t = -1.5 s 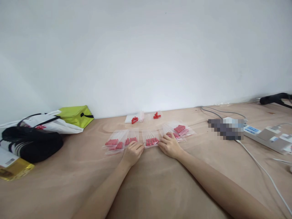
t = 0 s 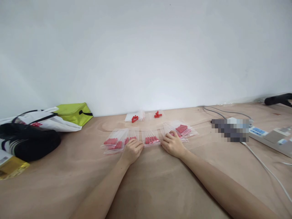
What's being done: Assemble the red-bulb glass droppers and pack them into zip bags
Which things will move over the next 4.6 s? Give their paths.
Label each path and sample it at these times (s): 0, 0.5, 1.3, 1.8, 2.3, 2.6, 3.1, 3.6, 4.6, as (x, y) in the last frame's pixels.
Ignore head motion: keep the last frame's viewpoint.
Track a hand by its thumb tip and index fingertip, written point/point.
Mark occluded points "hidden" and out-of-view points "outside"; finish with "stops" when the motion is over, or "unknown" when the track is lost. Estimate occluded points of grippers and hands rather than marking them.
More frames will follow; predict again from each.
zip bag of red-bulb droppers: (132, 136) (132, 136) (132, 136) (132, 136) (132, 136) (132, 136) (131, 136) (151, 135) (152, 136)
left hand: (143, 145)/(145, 147) (150, 144)/(151, 146) (155, 145)/(155, 147) (148, 143)/(150, 144) (146, 140)/(145, 144) (141, 146)/(140, 139) (132, 137)/(134, 137) (159, 144)/(159, 140) (158, 143)/(160, 143)
right hand: (161, 142)/(164, 144) (159, 142)/(161, 145) (159, 143)/(159, 146) (162, 141)/(159, 143) (163, 140)/(162, 142) (161, 146)/(160, 141) (167, 147)/(164, 145) (163, 142)/(160, 140) (163, 141)/(162, 144)

